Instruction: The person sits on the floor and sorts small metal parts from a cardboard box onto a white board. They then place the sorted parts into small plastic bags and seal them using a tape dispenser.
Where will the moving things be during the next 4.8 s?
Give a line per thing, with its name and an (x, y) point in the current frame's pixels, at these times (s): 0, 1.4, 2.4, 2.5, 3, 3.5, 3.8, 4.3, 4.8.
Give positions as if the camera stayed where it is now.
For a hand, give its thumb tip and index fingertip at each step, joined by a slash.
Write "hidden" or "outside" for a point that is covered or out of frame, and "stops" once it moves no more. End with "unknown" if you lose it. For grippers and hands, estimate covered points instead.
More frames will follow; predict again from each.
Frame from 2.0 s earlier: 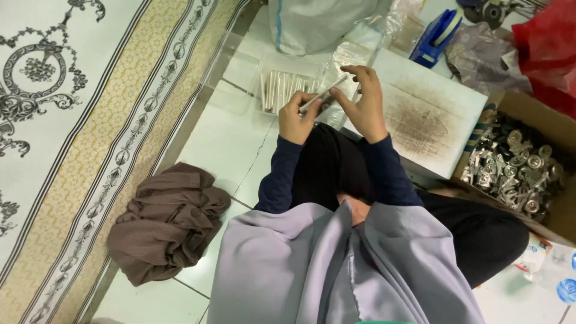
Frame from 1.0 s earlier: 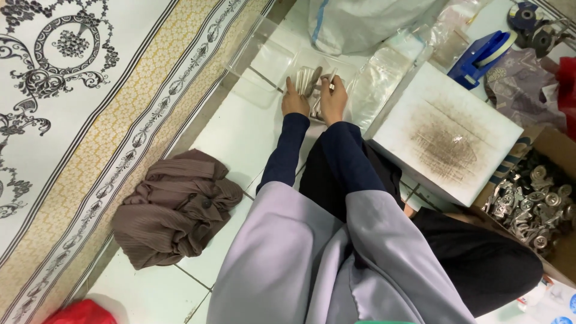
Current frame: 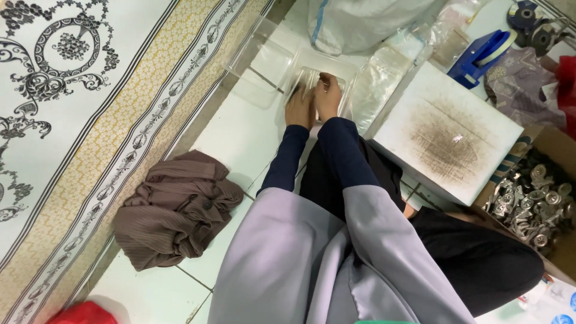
left hand: (311, 104)/(313, 86) (299, 90)/(296, 84) (303, 92)/(300, 92) (305, 92)/(300, 91) (314, 101)/(306, 81) (311, 98)/(306, 86) (312, 99)/(306, 86) (317, 90)/(306, 87) (310, 94)/(310, 90)
right hand: (321, 81)/(323, 72) (320, 95)/(321, 96) (322, 92)/(324, 96) (322, 92)/(323, 96) (328, 85)/(334, 83) (321, 95)/(330, 92) (322, 93)/(330, 91) (329, 90)/(336, 87) (329, 97)/(338, 86)

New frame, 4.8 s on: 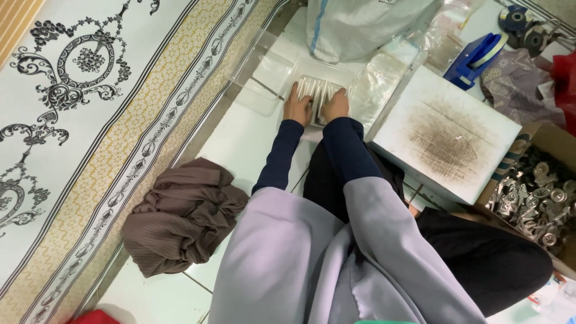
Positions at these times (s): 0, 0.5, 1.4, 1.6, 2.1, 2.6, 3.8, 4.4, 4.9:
left hand: (310, 104)/(310, 100) (315, 105)/(311, 106) (317, 109)/(300, 79) (318, 113)/(300, 79) (312, 103)/(301, 80) (401, 109)/(398, 83) (470, 203)/(488, 192) (468, 193)/(474, 187) (476, 195)/(485, 185)
right hand: (329, 107)/(337, 96) (329, 107)/(338, 95) (330, 109)/(344, 92) (332, 113)/(347, 89) (321, 103)/(326, 95) (424, 121)/(426, 113) (481, 204)/(493, 201) (490, 197)/(507, 194) (483, 199)/(493, 197)

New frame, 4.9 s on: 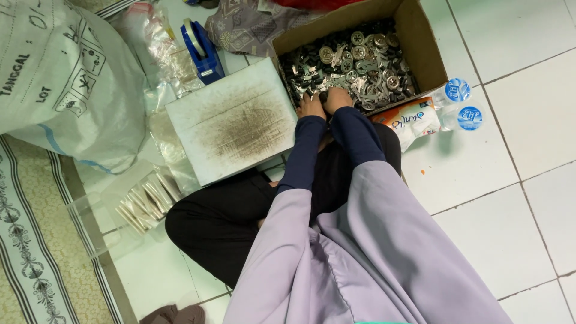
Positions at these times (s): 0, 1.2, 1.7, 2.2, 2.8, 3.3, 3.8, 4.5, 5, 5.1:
round metal disc: hidden (324, 78) (325, 77) (323, 76) (323, 80) (323, 82) (319, 85) (321, 87) (311, 89) (312, 87)
left hand: (316, 108)/(315, 95) (321, 81)/(317, 76) (323, 81)/(321, 77) (319, 81)/(317, 78) (320, 83)/(319, 81) (320, 83)/(321, 87) (321, 88)/(316, 92) (321, 87)/(313, 93) (308, 84)/(313, 81) (311, 84)/(315, 80)
right hand: (326, 103)/(331, 93) (326, 77)/(328, 76) (327, 75)/(331, 69) (322, 88)/(332, 72) (324, 90)/(333, 68) (332, 80)/(328, 72) (327, 85)/(328, 69) (325, 83)/(329, 70) (341, 73)/(337, 66) (342, 71)/(341, 67)

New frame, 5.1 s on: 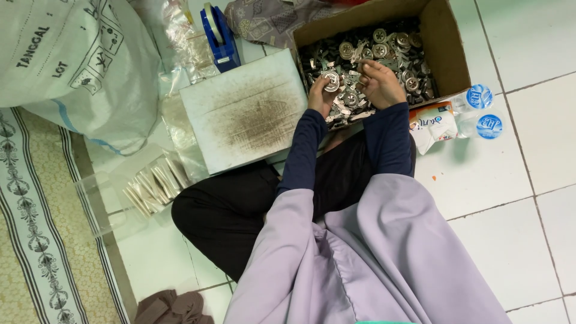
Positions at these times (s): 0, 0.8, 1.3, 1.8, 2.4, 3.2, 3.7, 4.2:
round metal disc: (330, 82) (332, 76) (292, 102) (253, 135) (251, 140) stops
round metal disc: (361, 66) (345, 74) (310, 99) (285, 125) (270, 143) stops
left hand: (329, 78)/(334, 74) (339, 75)/(333, 70) (289, 99)/(290, 94) (256, 132)/(249, 127) (254, 139)/(245, 133) (344, 87)/(339, 70) (339, 91)/(334, 77) (342, 76)/(341, 65)
right hand: (363, 67)/(363, 62) (356, 70)/(354, 63) (309, 100)/(312, 102) (286, 124)/(284, 122) (271, 148)/(268, 138) (370, 82)/(367, 42) (359, 73)/(360, 59) (344, 61)/(343, 67)

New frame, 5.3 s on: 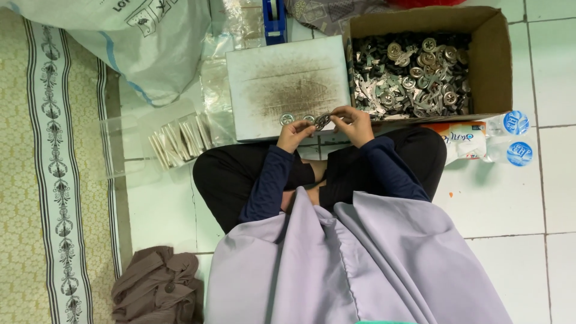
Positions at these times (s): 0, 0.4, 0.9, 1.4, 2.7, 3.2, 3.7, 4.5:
round metal disc: (326, 120) (358, 94) (332, 115) (332, 115) (328, 122) stops
round metal disc: (320, 123) (283, 108) (305, 106) (328, 100) stops
round metal disc: hidden hidden hidden hidden hidden hidden (391, 69) (328, 88)
left hand: (316, 127)/(313, 123) (280, 112)/(276, 108) (299, 106)/(297, 102) (326, 98)/(324, 96) (387, 76)/(403, 55) (387, 73)/(397, 64) (394, 66)/(388, 51) (330, 102)/(324, 84)
right hand: (330, 117)/(330, 113) (365, 98)/(368, 95) (338, 117)/(338, 112) (338, 114)/(335, 111) (405, 88)/(410, 75) (405, 90)/(418, 74) (416, 65)/(413, 66) (385, 89)/(385, 76)

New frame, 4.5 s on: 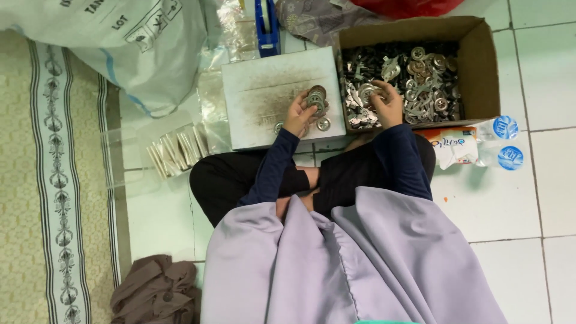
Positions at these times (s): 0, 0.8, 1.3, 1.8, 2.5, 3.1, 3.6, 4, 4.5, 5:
round metal disc: (368, 93) (334, 114) hidden hidden hidden (324, 124) stops
round metal disc: (314, 102) (312, 122) (316, 126) (304, 114) (311, 107) (325, 105) stops
round metal disc: (317, 94) (315, 117) (304, 126) (286, 119) (257, 116) (263, 116) (262, 111) (268, 115) (288, 106) (305, 88)
round metal disc: hidden hidden hidden hidden (271, 110) (277, 111) (285, 108) (280, 111) (305, 97) (332, 85)
left hand: (319, 107)/(313, 90) (313, 124)/(310, 111) (308, 129)/(306, 120) (296, 119)/(292, 109) (267, 113)/(263, 107) (274, 113)/(269, 108) (260, 110)/(261, 100) (275, 113)/(272, 106) (290, 106)/(291, 97) (308, 85)/(301, 78)
right hand: (373, 93)/(373, 81) (330, 115)/(328, 111) (318, 125)/(323, 113) (311, 112)/(314, 104) (307, 111)/(310, 104) (279, 115)/(282, 106) (285, 111)/(286, 102) (280, 113)/(282, 101) (303, 100)/(308, 94) (331, 88)/(334, 79)

